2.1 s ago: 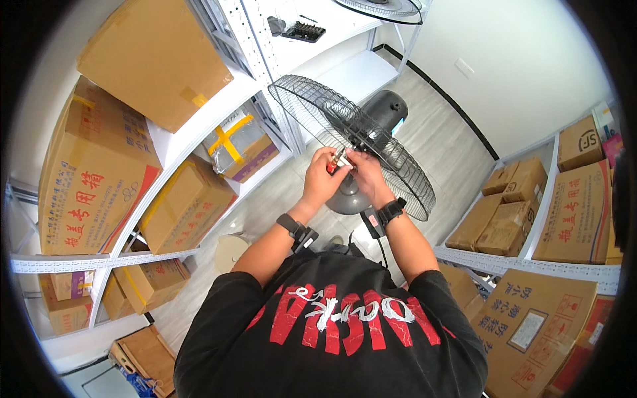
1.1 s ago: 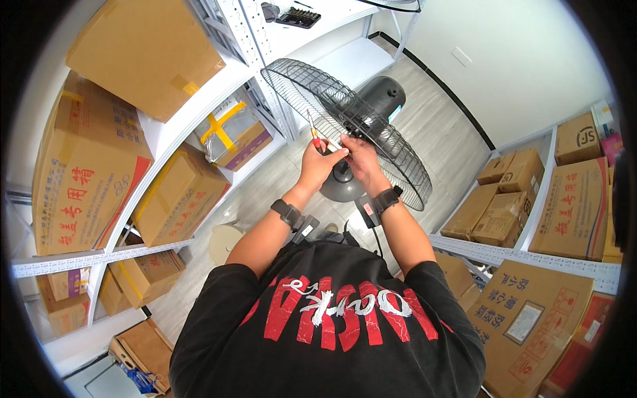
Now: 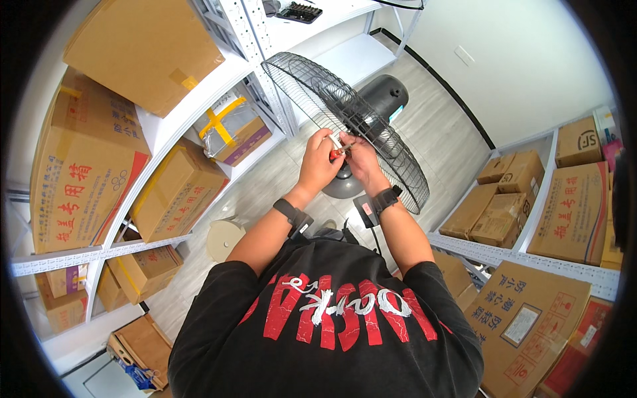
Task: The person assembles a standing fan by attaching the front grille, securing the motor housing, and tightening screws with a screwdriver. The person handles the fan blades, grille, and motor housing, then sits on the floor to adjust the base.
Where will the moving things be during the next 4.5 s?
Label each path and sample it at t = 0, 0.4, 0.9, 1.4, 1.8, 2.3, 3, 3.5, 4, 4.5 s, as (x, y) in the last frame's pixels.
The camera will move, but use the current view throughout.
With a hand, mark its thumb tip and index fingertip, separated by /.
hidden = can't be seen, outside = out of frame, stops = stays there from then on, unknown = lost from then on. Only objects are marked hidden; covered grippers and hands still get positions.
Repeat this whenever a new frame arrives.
red and black screwdriver: (337, 153) (312, 137) (332, 150) (313, 137) (298, 156) (360, 220) (466, 203) (482, 168) (475, 109) (411, 60)
small white round cap: (336, 142) (332, 141) (335, 143) (332, 142) (354, 181) (377, 222) (465, 221) (484, 186) (481, 124) (464, 70)
left hand: (343, 155)/(332, 148) (340, 141)/(325, 141) (342, 156)/(329, 143) (341, 152)/(328, 146) (316, 168)/(307, 169) (357, 237)/(356, 230) (471, 214)/(469, 218) (485, 177)/(482, 182) (483, 118)/(480, 121) (419, 61)/(419, 67)
right hand: (343, 133)/(341, 138) (344, 132)/(342, 137) (343, 133)/(340, 138) (343, 131)/(343, 137) (343, 135)/(339, 139) (373, 224)/(369, 226) (469, 222)/(464, 219) (487, 184)/(483, 183) (483, 128)/(481, 125) (468, 69)/(464, 69)

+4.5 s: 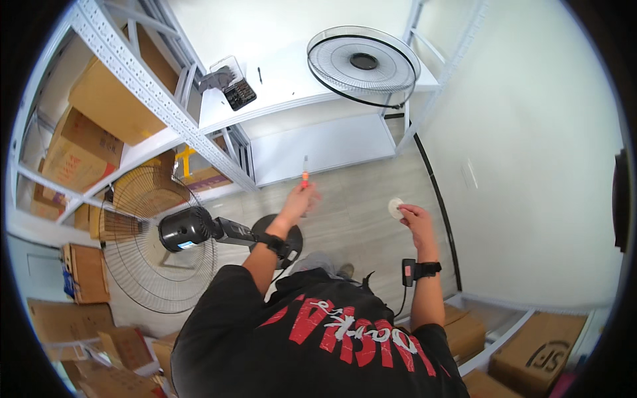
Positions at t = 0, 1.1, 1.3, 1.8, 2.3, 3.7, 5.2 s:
red and black screwdriver: (305, 181) (230, 159) (232, 152) (233, 132) (237, 150) (188, 202) (216, 198)
small white round cap: (396, 208) (277, 75) (277, 77) (274, 73) (272, 69) (272, 69) hidden
left hand: (313, 185)/(315, 191) (237, 156)/(240, 160) (235, 152)/(242, 154) (236, 130)/(242, 130) (232, 149)/(239, 149) (179, 311)/(184, 307) (185, 236)/(183, 223)
right hand: (403, 209)/(400, 207) (279, 74)/(278, 75) (278, 74)/(278, 76) (262, 82)/(260, 82) (242, 153)/(228, 157) (188, 215)/(187, 207) (210, 200)/(222, 199)

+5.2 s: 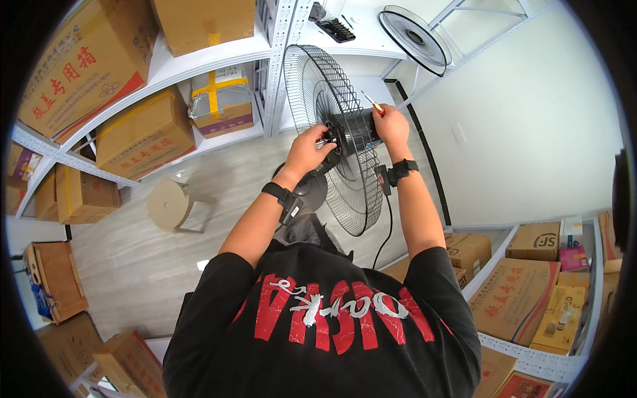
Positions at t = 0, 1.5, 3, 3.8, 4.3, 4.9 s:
red and black screwdriver: (378, 107) (382, 112) (368, 113) (390, 110) (446, 97) (459, 85)
black grille lock nut: (327, 137) (325, 141) (282, 193) (306, 256) (340, 197) (364, 18)
left hand: (334, 145)/(327, 131) (334, 150)/(326, 137) (291, 187)/(287, 193) (308, 250)/(304, 249) (338, 190)/(337, 195) (369, 21)/(358, 23)
right hand: (375, 108)/(379, 111) (376, 112)/(381, 112) (357, 121)/(371, 114) (393, 114)/(387, 109) (446, 100)/(442, 99) (456, 86)/(453, 85)

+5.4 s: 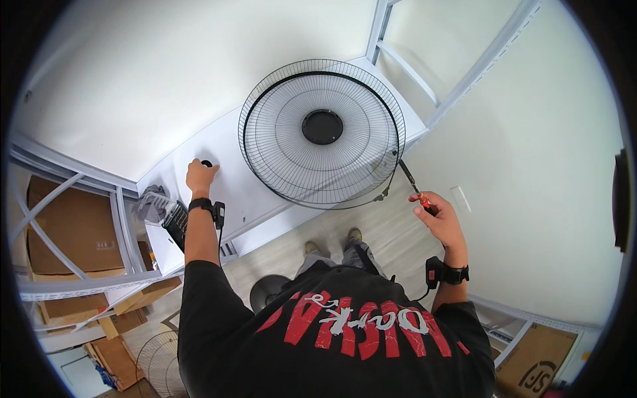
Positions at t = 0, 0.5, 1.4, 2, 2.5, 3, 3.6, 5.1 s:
red and black screwdriver: (424, 201) (437, 173) (441, 163) (431, 147) (357, 163) (217, 189) (218, 179) (220, 186)
small white round cap: hidden (205, 132) (318, 129) (315, 129) (327, 125) stops
black grille lock nut: (206, 165) (204, 131) (319, 128) (317, 129) (328, 126) stops
black wire rear fan grille: (167, 366) (167, 366) (167, 366) (167, 366) (167, 366) (167, 366) (167, 366) (187, 395)
left hand: (217, 168)/(201, 166) (219, 131)/(205, 133) (328, 134)/(312, 122) (325, 135)/(313, 118) (237, 236)/(235, 234) (284, 369)/(284, 369) (294, 383)/(297, 381) outside
right hand: (416, 211)/(413, 201) (427, 185)/(425, 172) (437, 177)/(434, 163) (429, 158)/(421, 148) (371, 174)/(347, 154) (225, 190)/(211, 188) (229, 180)/(218, 179) (136, 342)/(134, 324)

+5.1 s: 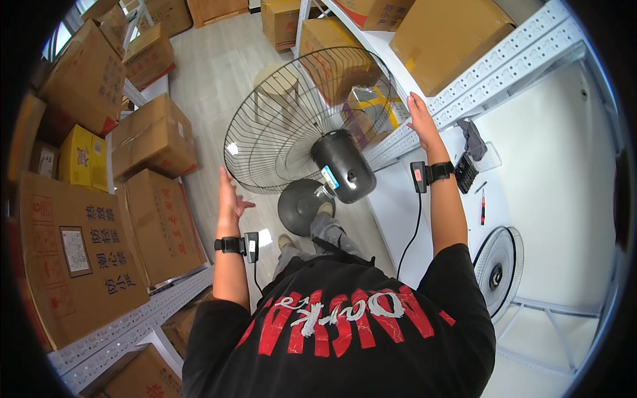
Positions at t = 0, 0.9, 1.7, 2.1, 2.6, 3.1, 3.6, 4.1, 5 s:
black wire rear fan grille: (314, 121) (287, 106) (415, 181) (495, 272) (502, 289) (496, 280) (492, 274) (497, 276) (497, 276)
left hand: (221, 167)/(230, 176) (191, 152)/(204, 144) (224, 111)/(257, 80) (470, 201)/(467, 177) (500, 240)/(501, 236) (496, 240)/(493, 232) (490, 240)/(487, 229) (467, 245)/(463, 243) (238, 237)/(239, 244)
right hand: (410, 96)/(410, 94) (380, 53)/(365, 59) (504, 210)/(499, 192) (522, 308)/(518, 296) (503, 328)/(507, 322) (498, 317)/(501, 313) (494, 310)/(497, 309) (503, 318)/(504, 314) (380, 222)/(384, 201)

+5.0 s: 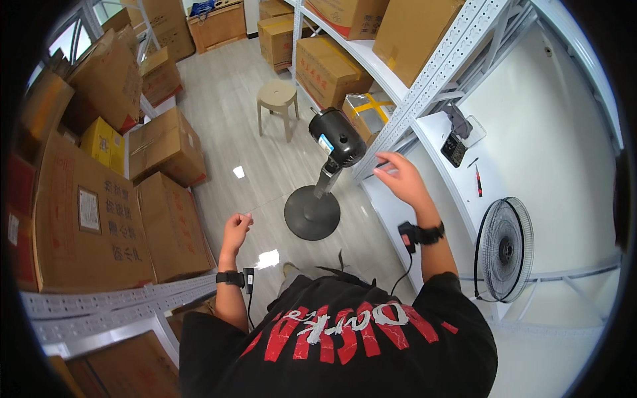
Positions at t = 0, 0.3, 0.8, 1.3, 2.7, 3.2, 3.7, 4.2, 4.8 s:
left hand: (248, 214)/(248, 223) (238, 203)/(238, 209) (259, 157)/(259, 161) (307, 115)/(315, 112) (309, 122)/(318, 123) (287, 129)/(288, 131) (261, 125)/(261, 131) (252, 138)/(251, 143) (250, 139)/(250, 144)
right hand: (376, 173)/(378, 156) (346, 143)/(350, 132) (351, 151)/(345, 142) (350, 153)/(351, 144) (348, 162)/(356, 151) (414, 192)/(420, 185) (450, 184)/(455, 183) (451, 187)/(458, 185) (446, 169)/(457, 167)

